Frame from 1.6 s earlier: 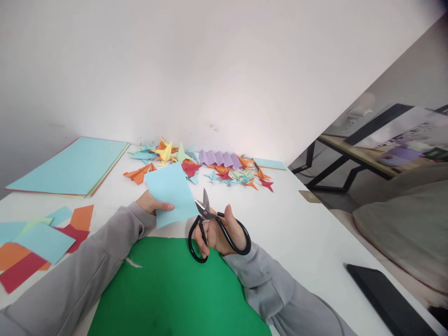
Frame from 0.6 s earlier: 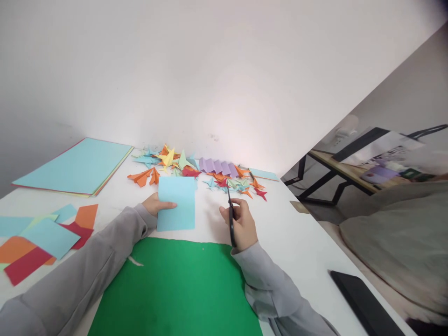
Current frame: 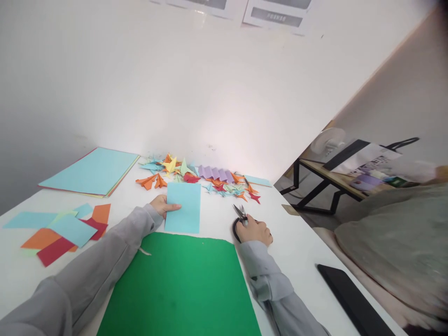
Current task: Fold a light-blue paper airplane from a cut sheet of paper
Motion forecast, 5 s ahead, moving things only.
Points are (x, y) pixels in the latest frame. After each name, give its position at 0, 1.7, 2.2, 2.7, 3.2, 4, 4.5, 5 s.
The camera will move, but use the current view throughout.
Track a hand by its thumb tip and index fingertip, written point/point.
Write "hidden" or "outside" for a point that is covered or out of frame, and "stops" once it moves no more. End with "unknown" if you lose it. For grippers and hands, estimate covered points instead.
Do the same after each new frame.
small light-blue paper: (183, 207) (193, 219) (196, 219) (190, 212) (194, 212) (191, 219) (192, 217) (193, 222)
left hand: (184, 207)/(183, 202) (145, 191)/(144, 182) (190, 209)/(185, 203) (185, 204)/(178, 200) (183, 219)/(186, 201) (170, 216)/(180, 214) (171, 220)/(168, 228) (172, 221)/(168, 227)
right hand: (242, 222)/(247, 217) (205, 212)/(204, 218) (206, 211)/(207, 215) (211, 213)/(212, 206) (212, 204)/(214, 203) (210, 232)/(202, 225) (209, 222)/(209, 223) (211, 223)/(215, 217)

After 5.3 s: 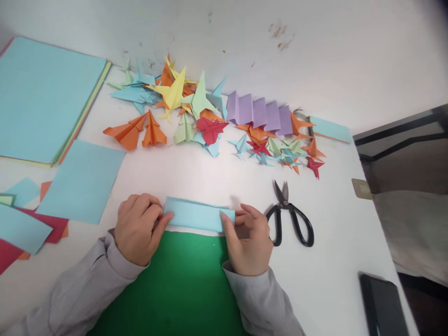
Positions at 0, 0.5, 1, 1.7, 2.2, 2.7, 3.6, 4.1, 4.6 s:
left hand: (168, 213)/(160, 221) (165, 214)/(160, 219) (190, 248)/(200, 235) (204, 258)/(204, 222) stops
right hand: (225, 216)/(237, 207) (225, 214)/(241, 205) (225, 215)/(236, 208) (230, 218)/(248, 202) (230, 219)/(247, 202) (231, 220)/(262, 206) (232, 221)/(257, 207) (230, 221)/(255, 207) (228, 221)/(253, 207)

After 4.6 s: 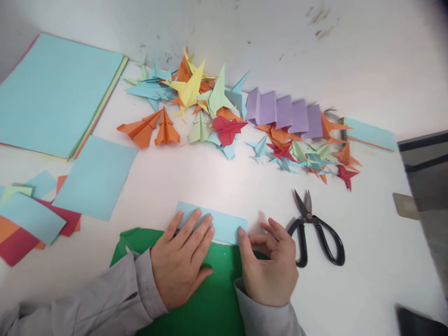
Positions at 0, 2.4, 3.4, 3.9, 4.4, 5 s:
right hand: (241, 229)/(270, 217) (244, 230)/(266, 218) (243, 230)/(243, 222) stops

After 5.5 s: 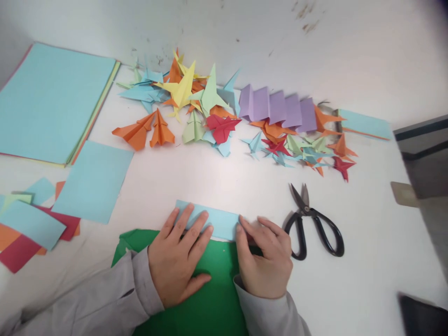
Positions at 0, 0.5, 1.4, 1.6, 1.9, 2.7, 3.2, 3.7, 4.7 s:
small light-blue paper: (206, 221) (205, 219) (209, 218) (208, 218) (205, 219) (205, 221) (202, 220) (204, 221) (198, 293)
left hand: (213, 277)/(213, 228) (214, 263)/(216, 222) (213, 264)/(216, 223) (213, 265)/(214, 222) (212, 269)/(212, 222) (198, 275)/(206, 228) (169, 251)/(179, 214) (181, 219)/(178, 213) (203, 249)/(191, 238)
right hand: (240, 227)/(240, 218) (243, 227)/(239, 217) (214, 239)/(214, 226) (212, 238)/(212, 225) (204, 248)/(207, 227) (205, 247)/(204, 230) (234, 248)/(228, 236) (232, 251)/(228, 240) (201, 240)/(205, 236)

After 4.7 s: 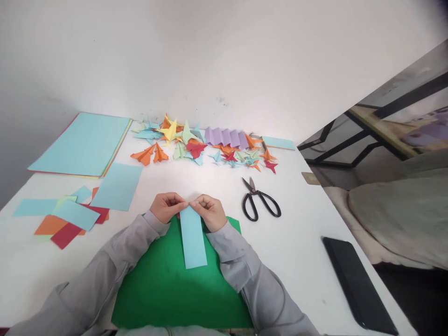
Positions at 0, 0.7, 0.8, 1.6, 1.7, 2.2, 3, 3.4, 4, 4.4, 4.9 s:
small light-blue paper: (193, 236) (188, 234) (190, 231) (187, 234) (187, 236) (183, 241) (201, 209) (188, 220) (181, 233) (198, 214) (209, 197)
left hand: (192, 204)/(186, 206) (187, 197)/(179, 211) (185, 193)/(182, 209) (192, 202)/(182, 214) (191, 202)/(181, 214) (194, 212)/(181, 220) (180, 212)/(172, 220) (185, 201)/(183, 205) (190, 210)/(179, 219) (186, 213)/(179, 221) (178, 201)/(175, 213)
right hand: (191, 203)/(194, 208) (193, 202)/(196, 209) (195, 201)/(198, 207) (193, 202)/(196, 207) (193, 202)/(195, 207) (189, 207)/(192, 209) (222, 186)/(225, 192) (207, 190)/(209, 196) (190, 206)/(193, 209) (210, 190)/(213, 195) (226, 183)/(229, 187)

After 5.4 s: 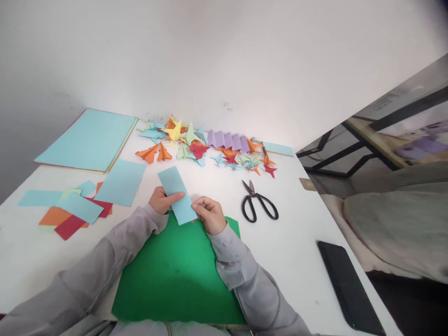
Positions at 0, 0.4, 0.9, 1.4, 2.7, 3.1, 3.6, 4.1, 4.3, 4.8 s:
small light-blue paper: (177, 195) (181, 199) (170, 191) (179, 200) (189, 207) stops
left hand: (187, 195)/(180, 199) (192, 200)/(180, 207) (180, 187)/(177, 191) (182, 188)/(188, 189) (189, 200)/(188, 190) (188, 197)/(189, 190) (189, 197)/(187, 189) (190, 197)/(188, 191) (189, 197)/(183, 193) (188, 197)/(188, 199)
right hand: (191, 204)/(193, 208) (185, 208)/(186, 215) (185, 218)/(183, 223) (186, 210)/(189, 217) (186, 214)/(193, 202) (189, 211)/(191, 200) (192, 207)/(192, 208) stops

